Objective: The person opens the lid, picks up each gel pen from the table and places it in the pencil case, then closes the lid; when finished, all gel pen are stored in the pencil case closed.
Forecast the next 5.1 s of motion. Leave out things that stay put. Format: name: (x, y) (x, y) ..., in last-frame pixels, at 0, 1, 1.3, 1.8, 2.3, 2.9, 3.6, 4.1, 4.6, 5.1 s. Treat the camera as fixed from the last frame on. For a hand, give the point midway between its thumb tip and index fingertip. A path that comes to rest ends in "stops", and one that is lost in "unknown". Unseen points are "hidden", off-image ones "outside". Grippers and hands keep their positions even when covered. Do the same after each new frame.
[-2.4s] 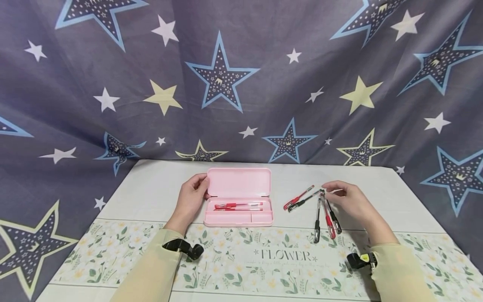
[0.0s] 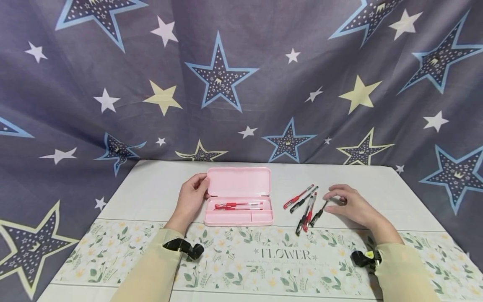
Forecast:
black gel pen: (320, 211) (320, 210) (321, 208) (316, 196) (290, 193) (262, 195) (240, 200) (238, 203) stops
red gel pen: (310, 213) (302, 206) stops
black gel pen: (305, 216) (292, 207) stops
right hand: (318, 203) (331, 202) (333, 195) (329, 188) (306, 188) (278, 189) (256, 194) (253, 198) (254, 203) (256, 200)

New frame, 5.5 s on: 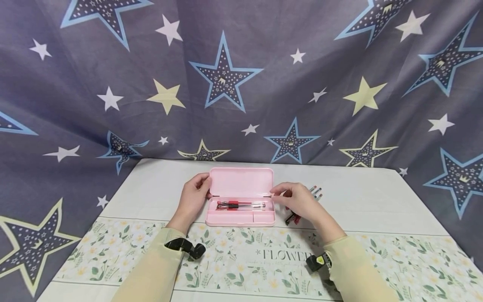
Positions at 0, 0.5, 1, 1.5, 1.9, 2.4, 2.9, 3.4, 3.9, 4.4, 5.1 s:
red gel pen: (299, 217) (299, 217) (299, 217) (299, 217) (299, 217) (299, 217) (308, 209) (310, 211) (310, 212) (311, 215) (313, 207)
right hand: (266, 195) (282, 190) (294, 188) (304, 186) (309, 188) (309, 192) (309, 197) (312, 200) (313, 203) (314, 208) (320, 199)

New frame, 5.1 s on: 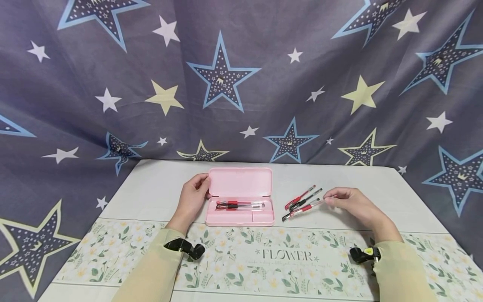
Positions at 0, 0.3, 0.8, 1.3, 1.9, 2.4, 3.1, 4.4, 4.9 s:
red gel pen: (309, 206) (302, 200) (288, 194) (271, 193) (248, 198) (239, 201) stops
right hand: (319, 199) (314, 195) (302, 190) (286, 190) (261, 193) (252, 198) (252, 202) (291, 188) (302, 187)

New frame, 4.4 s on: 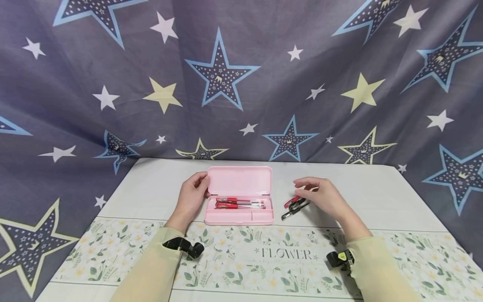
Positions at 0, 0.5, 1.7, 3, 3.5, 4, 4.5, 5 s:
black gel pen: (299, 209) (299, 209) (299, 209) (298, 203) (290, 197) (276, 196) (259, 195) (242, 197)
right hand: (290, 187) (301, 186) (306, 200) (309, 201) (303, 197) (290, 197) (273, 195) (257, 195)

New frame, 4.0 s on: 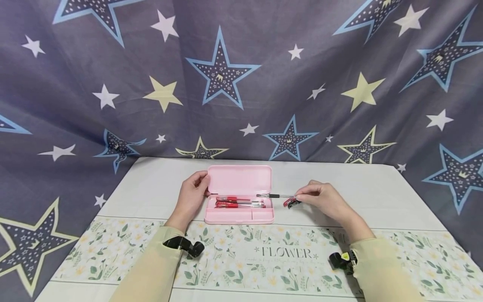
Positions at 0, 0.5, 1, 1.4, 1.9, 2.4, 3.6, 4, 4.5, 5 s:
black gel pen: (277, 195) (260, 195) (242, 196) (240, 199) stops
black gel pen: (295, 202) (295, 202) (295, 202) (295, 202) (295, 202) (295, 202) (295, 202) (295, 202) (295, 202) (310, 199)
right hand: (290, 196) (274, 194) (257, 194) (253, 197) (252, 195) (262, 190) (299, 182) (305, 184) (306, 189) (308, 193)

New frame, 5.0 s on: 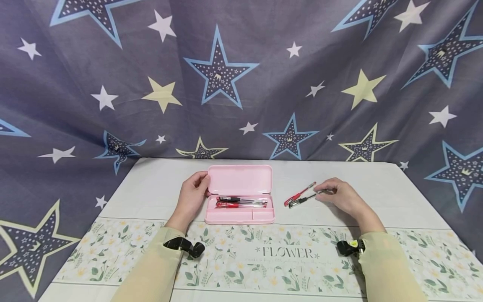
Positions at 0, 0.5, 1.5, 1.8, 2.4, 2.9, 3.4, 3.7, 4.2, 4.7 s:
black gel pen: (306, 199) (304, 200) (289, 187) (279, 187) (259, 189) (242, 197) (238, 202) (238, 205) stops
right hand: (309, 192) (310, 197) (297, 188) (288, 188) (269, 191) (253, 196) (247, 201) (247, 202) (250, 199) (266, 190)

